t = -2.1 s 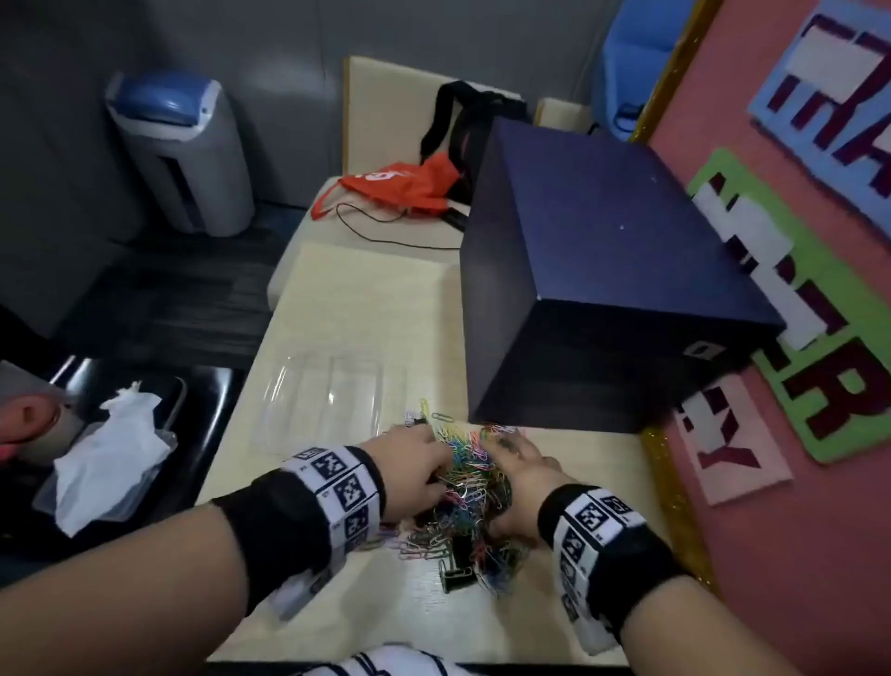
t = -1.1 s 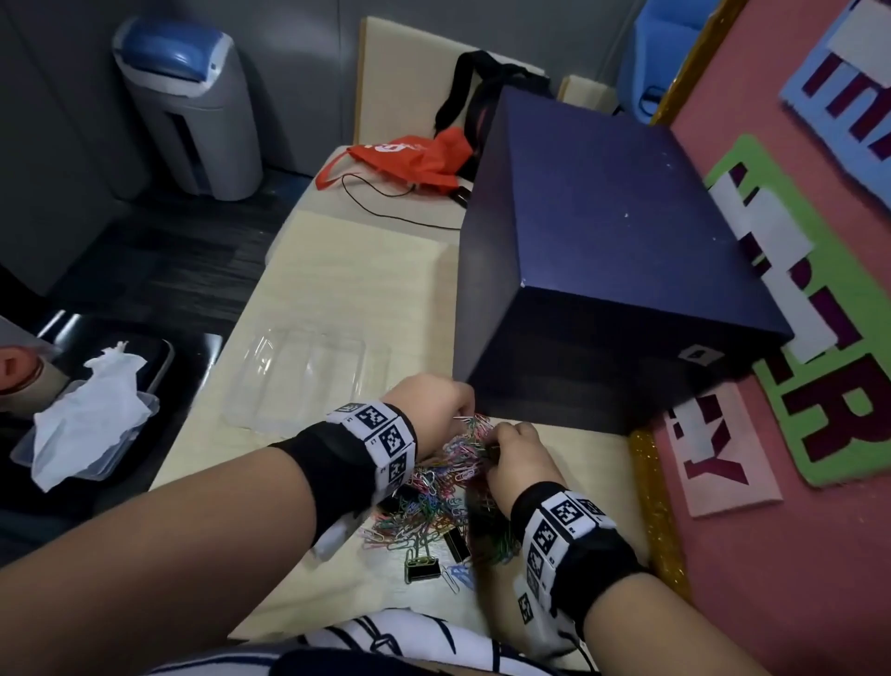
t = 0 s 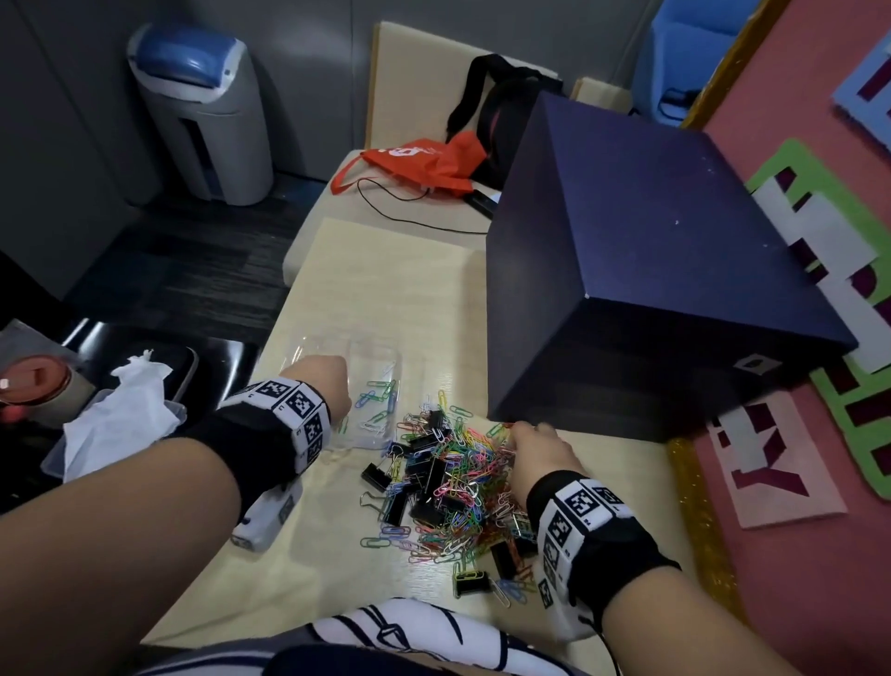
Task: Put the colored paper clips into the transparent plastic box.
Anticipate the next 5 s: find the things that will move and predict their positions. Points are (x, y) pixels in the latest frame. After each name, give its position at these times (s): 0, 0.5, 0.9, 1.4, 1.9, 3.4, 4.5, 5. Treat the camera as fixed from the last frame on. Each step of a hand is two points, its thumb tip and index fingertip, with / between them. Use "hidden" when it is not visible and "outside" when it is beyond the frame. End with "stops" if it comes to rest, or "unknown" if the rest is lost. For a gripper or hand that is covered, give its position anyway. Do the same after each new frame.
transparent plastic box: (348, 390) (402, 371) (391, 369) (383, 370) (383, 370) (396, 370) (389, 366) (389, 366)
pile of colored paper clips: (452, 485) (446, 487) (446, 487) (454, 497) (500, 513) (435, 503) (480, 506) (495, 506)
left hand: (337, 389)/(334, 378) (357, 364)/(377, 358) (360, 383)/(369, 383) (445, 433)/(453, 430) (489, 488)/(491, 455) (372, 371)/(382, 370) (471, 450)/(480, 434) (469, 450)/(480, 447)
right hand: (533, 467)/(512, 438) (482, 421)/(470, 413) (422, 392)/(415, 356) (503, 476)/(469, 434) (506, 517)/(543, 455) (429, 364)/(431, 341) (537, 482)/(513, 448) (553, 476)/(531, 450)

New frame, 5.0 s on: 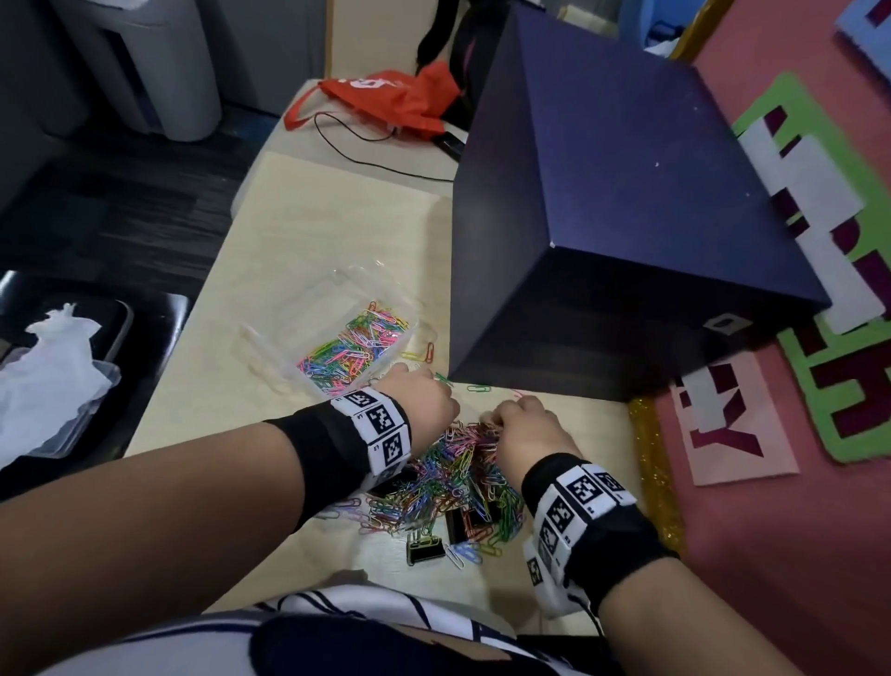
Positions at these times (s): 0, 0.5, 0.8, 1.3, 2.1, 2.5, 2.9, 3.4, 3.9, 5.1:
pile of colored paper clips: (445, 477) (397, 483) (397, 483) (397, 483) (441, 495) (436, 492) (406, 483) (397, 471) (397, 471) (437, 498)
left hand: (426, 413)/(439, 410) (402, 406)/(413, 396) (350, 396)/(358, 391) (391, 379)/(398, 377) (434, 448)/(451, 425) (442, 432)/(443, 410) (424, 375)/(421, 356) (309, 342)/(318, 325) (297, 351)/(322, 335) (362, 489)/(408, 448)
right hand: (513, 439)/(492, 412) (471, 410)/(445, 394) (423, 395)/(397, 356) (474, 419)/(455, 410) (457, 482)/(480, 425) (479, 449)/(483, 416) (472, 456)/(451, 428) (454, 416)/(446, 409) (389, 332)/(396, 308) (481, 486)/(510, 444)

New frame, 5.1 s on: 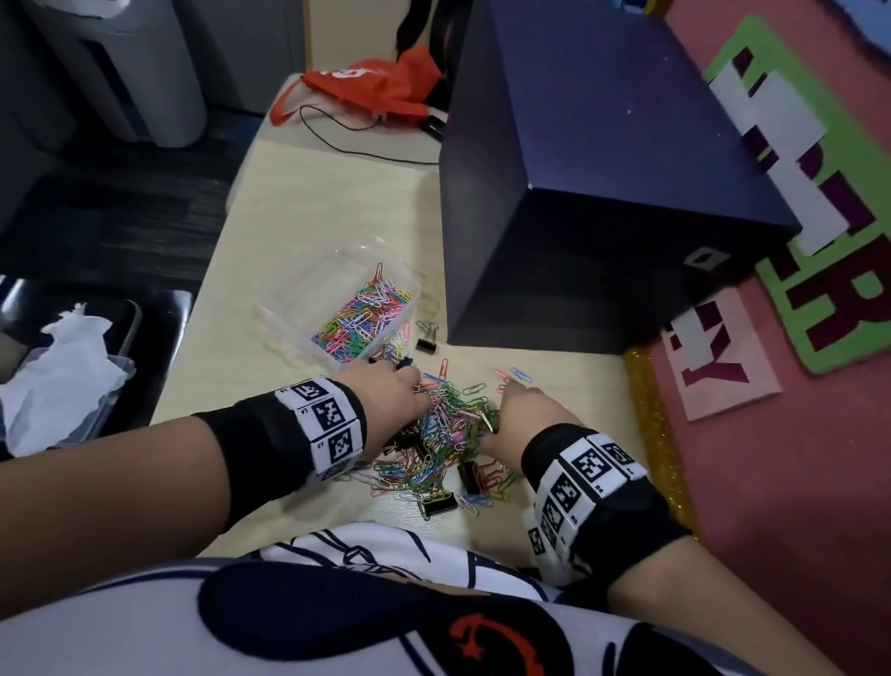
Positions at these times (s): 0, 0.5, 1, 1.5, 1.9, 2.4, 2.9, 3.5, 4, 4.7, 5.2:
black binder clip: hidden (512, 363) (542, 367) stops
black binder clip: (469, 478) (469, 478) (465, 457) (518, 372) (559, 360) (575, 363) stops
left hand: (373, 443)/(413, 405) (387, 439)/(417, 402) (413, 435)/(418, 420) (436, 392)/(423, 382) (441, 383)/(420, 372) (442, 371)/(417, 369) (461, 355)/(462, 348) (430, 408)/(435, 388) (406, 396)/(405, 370) (356, 341)/(369, 327) (339, 337)/(356, 327)
right hand: (485, 435)/(510, 396) (497, 394)/(512, 381) (470, 469)/(466, 436) (502, 369)/(525, 372) (543, 351)/(567, 350) (524, 399)/(506, 369) (556, 417)/(559, 398) (475, 416)/(444, 386) (449, 382)/(424, 349) (484, 377)/(481, 356) (443, 377)/(400, 333)

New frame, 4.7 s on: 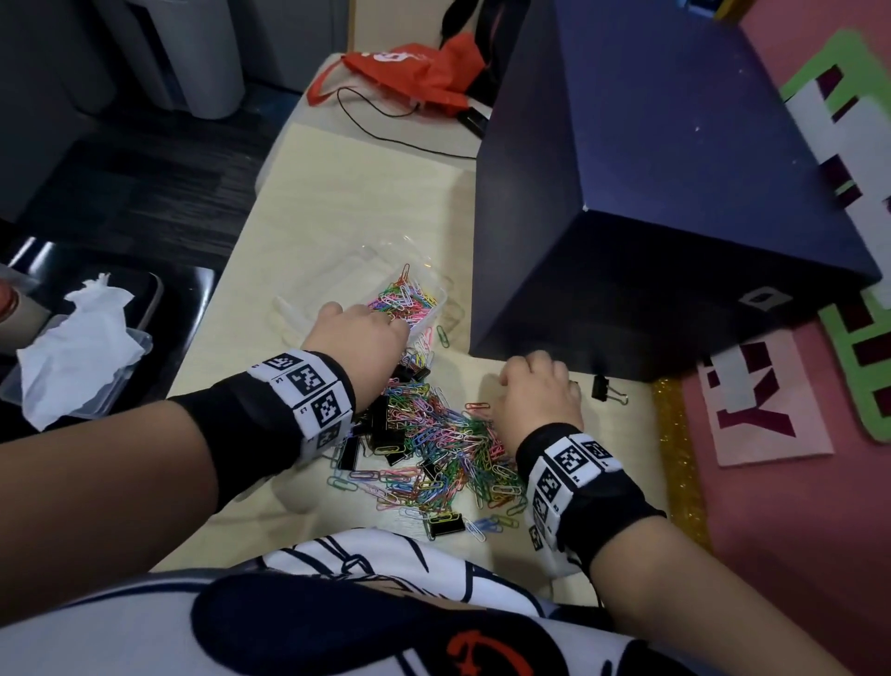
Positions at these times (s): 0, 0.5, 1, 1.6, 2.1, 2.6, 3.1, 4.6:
transparent plastic box: (365, 295) (363, 293) (387, 291) (388, 317) stops
pile of colored paper clips: (439, 449) (439, 449) (439, 449) (439, 449) (469, 478) (463, 466) (429, 452) (450, 458)
left hand: (376, 347)/(391, 332) (359, 341)/(377, 331) (371, 339)/(395, 324) (369, 359)/(386, 352) (455, 472)/(468, 426) (455, 433)/(457, 422) (442, 378)/(437, 358) (418, 473)/(425, 456)
right hand: (504, 396)/(503, 373) (461, 391)/(421, 340) (494, 419)/(455, 392) (514, 439)/(520, 410) (488, 493)/(510, 424) (507, 449)/(496, 424) (485, 401)/(484, 376) (451, 483)/(477, 472)

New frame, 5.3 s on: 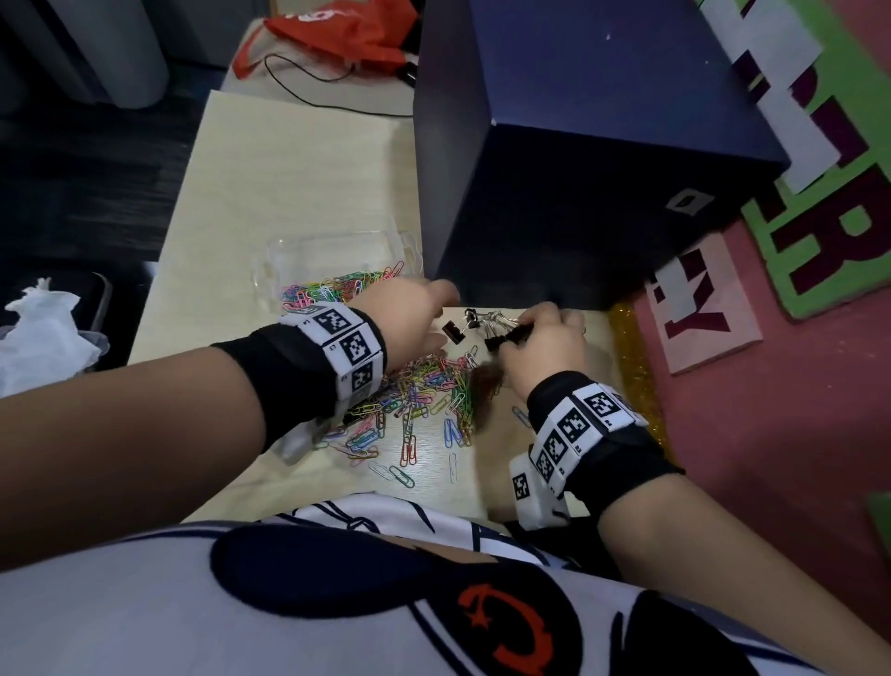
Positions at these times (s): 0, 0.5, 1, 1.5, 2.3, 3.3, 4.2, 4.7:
pile of colored paper clips: (418, 397) (433, 408) (414, 408) (414, 408) (414, 408) (418, 408) (367, 403) (367, 403)
small pink binder clip: hidden hidden hidden hidden (456, 361) (521, 359) stops
left hand: (445, 336)/(453, 303) (420, 409)/(434, 384) (380, 391)/(398, 365) (311, 414)/(326, 364) (333, 385)/(352, 353) (398, 415)/(416, 366) (361, 293)/(356, 276) (344, 312)/(358, 277)
right hand: (508, 339)/(520, 321) (488, 403)/(473, 375) (471, 408)/(476, 373) (377, 397)/(375, 392) (471, 353)/(469, 345) (419, 446)/(444, 371) (409, 341)/(416, 329) (390, 300)/(363, 285)

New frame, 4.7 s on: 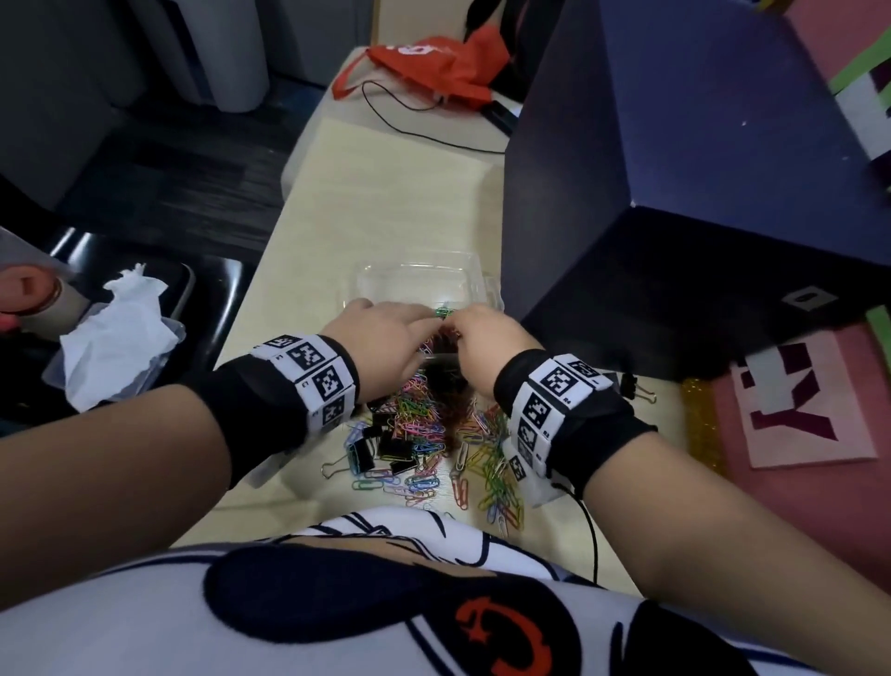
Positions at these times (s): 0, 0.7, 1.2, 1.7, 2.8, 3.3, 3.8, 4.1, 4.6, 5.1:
pile of colored paper clips: (425, 439) (425, 439) (487, 467) (479, 462) (458, 461) stops
left hand: (425, 350)/(441, 316) (449, 463)/(461, 439) (439, 494)/(475, 424) (456, 433)/(467, 427) (426, 328)/(434, 322) (430, 367)/(447, 363) (448, 410)/(444, 386) (442, 408)/(445, 382) (515, 382)/(515, 339) (447, 418)/(457, 404)
right hand: (471, 345)/(444, 324) (511, 447)/(471, 414) (494, 522)/(510, 426) (520, 442)/(503, 426) (459, 408)/(457, 395) (478, 408)/(462, 370) (463, 415)/(472, 392) (472, 420)/(477, 395) (567, 384)/(587, 377) (523, 434)/(511, 413)

